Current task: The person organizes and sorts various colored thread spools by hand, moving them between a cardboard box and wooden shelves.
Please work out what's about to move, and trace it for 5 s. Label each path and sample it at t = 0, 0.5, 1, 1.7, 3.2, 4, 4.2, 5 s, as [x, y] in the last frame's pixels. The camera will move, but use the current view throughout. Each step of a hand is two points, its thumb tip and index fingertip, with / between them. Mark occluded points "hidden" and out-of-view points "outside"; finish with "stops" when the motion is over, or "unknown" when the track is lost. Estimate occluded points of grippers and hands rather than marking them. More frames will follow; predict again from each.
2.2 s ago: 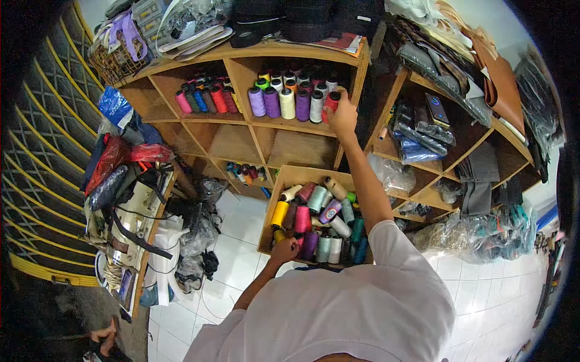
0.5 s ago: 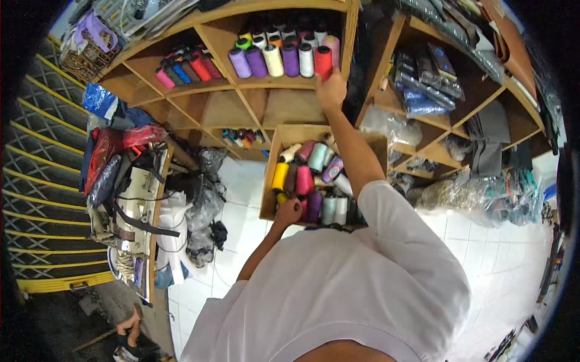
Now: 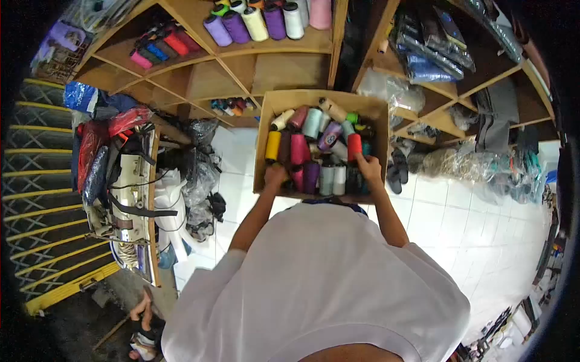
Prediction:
red thread spool: [354, 148] [349, 160] [339, 156] [351, 158] hidden [346, 162] stops
teal thread spool: [365, 150] [365, 150] [365, 150] [365, 150] [337, 156] [310, 37] [311, 24] [312, 23]
magenta thread spool: [300, 149] [300, 149] [303, 143] [283, 153] hidden [274, 169] stops
dark purple thread spool: [311, 176] [311, 176] [311, 176] [296, 186] [298, 179] stops
left hand: [281, 165]/[278, 168] [285, 151]/[288, 156] [313, 150]/[311, 143] [286, 175]/[281, 168] [300, 171]/[303, 170] [291, 175]/[293, 174] [288, 173]/[291, 172] [286, 174]/[289, 174]
right hand: [353, 155]/[360, 156] [352, 177]/[357, 174] [338, 185]/[341, 168] [358, 164]/[362, 149] [342, 147]/[330, 122] [305, 36]/[315, 15] [306, 21]/[319, 2] [308, 44]/[324, 31]

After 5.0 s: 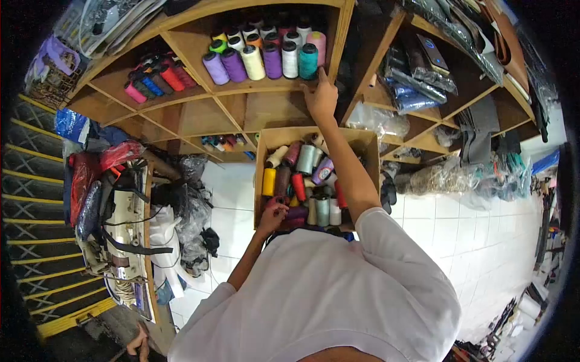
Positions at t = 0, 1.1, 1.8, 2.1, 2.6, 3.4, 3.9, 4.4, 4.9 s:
orange thread spool: hidden hidden hidden hidden [288, 162] [285, 159] [297, 167] [341, 143] [319, 201]
cream thread spool: [276, 157] [283, 165] [328, 176] [335, 204] [334, 213] stops
lime green thread spool: [342, 150] [342, 150] [342, 150] [342, 150] [346, 159] [351, 174] [358, 162] stops
left hand: [285, 210]/[288, 209] [281, 170]/[273, 163] [290, 166]/[285, 158] [294, 167]/[276, 147] [302, 192]/[292, 177] [288, 171]/[284, 166] [301, 173]/[298, 175] [294, 183]/[286, 172] [304, 180]/[315, 176]
right hand: [305, 84]/[319, 70] [337, 214]/[342, 199] [326, 178]/[327, 171] [334, 202]/[343, 190] [338, 149]/[348, 148] [353, 186]/[358, 190] [322, 192]/[322, 190] [341, 150]/[346, 128] [323, 166]/[321, 164]

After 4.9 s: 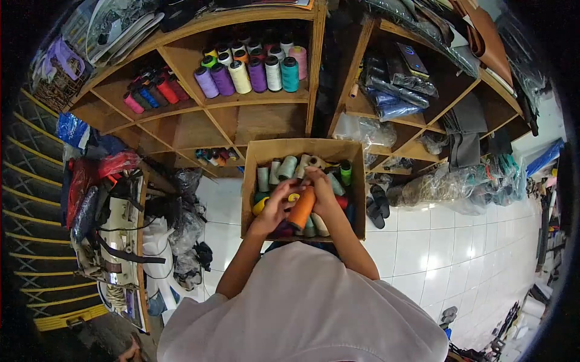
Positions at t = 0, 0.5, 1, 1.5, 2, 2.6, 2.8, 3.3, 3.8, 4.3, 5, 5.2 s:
teal thread spool: [290, 74] [290, 74] [297, 80] [292, 106] [296, 181] stops
orange thread spool: [302, 207] [285, 77] [324, 171] [338, 135] [307, 168] [324, 198] [317, 188] [331, 206] [332, 195] [308, 124] [294, 53] [299, 51]
grey thread spool: [263, 178] [263, 178] [263, 178] [263, 178] [262, 174] [262, 149] [286, 100] [289, 75] stops
left hand: [284, 185]/[296, 182] [287, 79]/[287, 55] [304, 87]/[303, 71] [286, 113]/[282, 99] [276, 182]/[271, 178] [272, 147]/[262, 142] [291, 105]/[278, 97] [295, 88]/[281, 87] [298, 87]/[286, 89] [301, 116]/[301, 95] [293, 45]/[296, 29] [298, 50]/[300, 32]
right hand: [304, 173]/[302, 171] [318, 162]/[316, 159] [317, 185]/[318, 175] [344, 148]/[354, 137] [317, 170]/[316, 172] [334, 200]/[333, 201] [329, 188]/[327, 190] [341, 204]/[344, 201] [346, 192]/[346, 189] [320, 133]/[314, 128] [293, 117]/[293, 115] [292, 136]/[291, 133]

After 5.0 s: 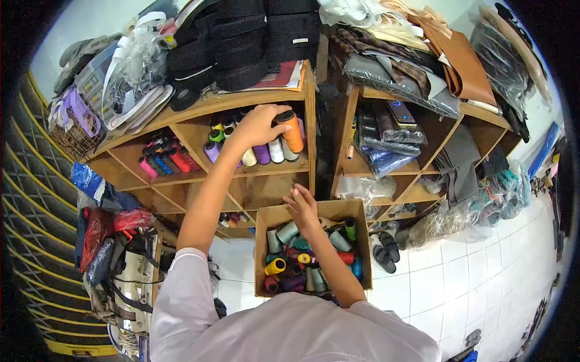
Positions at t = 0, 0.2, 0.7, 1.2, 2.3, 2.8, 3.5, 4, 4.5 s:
orange thread spool: [291, 132] [295, 129] [299, 136] [300, 143] stops
left hand: [289, 127]/[290, 108] [294, 129]/[294, 111] [297, 137]/[298, 117] [299, 144]/[300, 124] [254, 167]/[251, 161] [258, 176]/[256, 166] [293, 145]/[292, 126] [293, 142]/[292, 128] [286, 143]/[285, 127]
right hand: [295, 190]/[295, 186] [296, 206]/[295, 201] [293, 206]/[294, 202] [290, 200]/[293, 195] [262, 170]/[260, 160] [262, 172]/[262, 161] [297, 161]/[297, 149] [298, 159]/[296, 148] [300, 170]/[297, 159]

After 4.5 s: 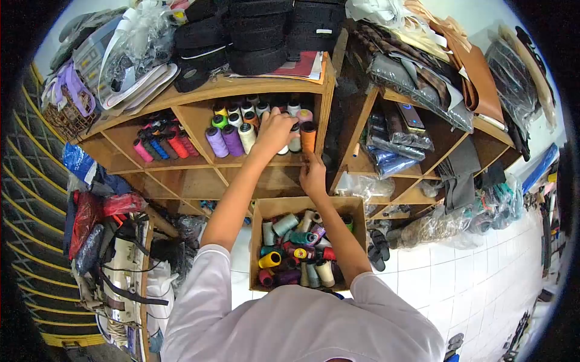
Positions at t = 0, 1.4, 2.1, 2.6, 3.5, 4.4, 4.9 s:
left hand: [295, 136]/[296, 119] [270, 162]/[270, 154] [242, 170]/[238, 162] [243, 170]/[238, 159] [264, 277]/[260, 264] [261, 142]/[268, 121] [261, 143]/[266, 119]
right hand: [307, 164]/[305, 153] [301, 161]/[303, 150] [276, 165]/[285, 149] [277, 164]/[286, 148] [294, 159]/[299, 151] [294, 132]/[286, 124] [292, 135]/[287, 122]

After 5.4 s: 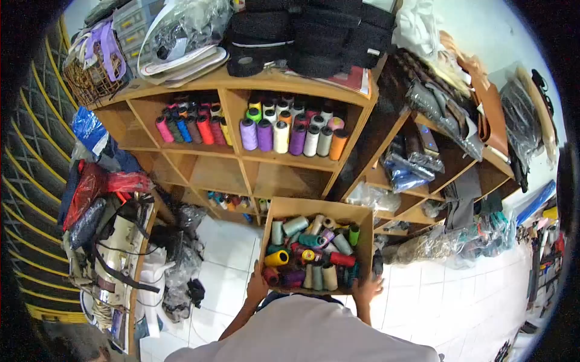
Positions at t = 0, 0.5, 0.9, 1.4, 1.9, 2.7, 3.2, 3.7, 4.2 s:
left hand: [265, 278]/[255, 258] [263, 277]/[257, 260] [260, 278]/[249, 270] [274, 336]/[258, 329] [267, 356]/[263, 353] [184, 316]/[186, 315] [195, 322]/[197, 322] [181, 285]/[182, 282] [175, 271]/[178, 272]
right hand: [358, 279]/[371, 266] [362, 286]/[365, 283] [362, 285]/[362, 283] [365, 287]/[369, 281] [361, 283]/[365, 277] [294, 288]/[307, 281] [265, 273]/[276, 262] [257, 270]/[262, 263] [237, 289]/[252, 275]

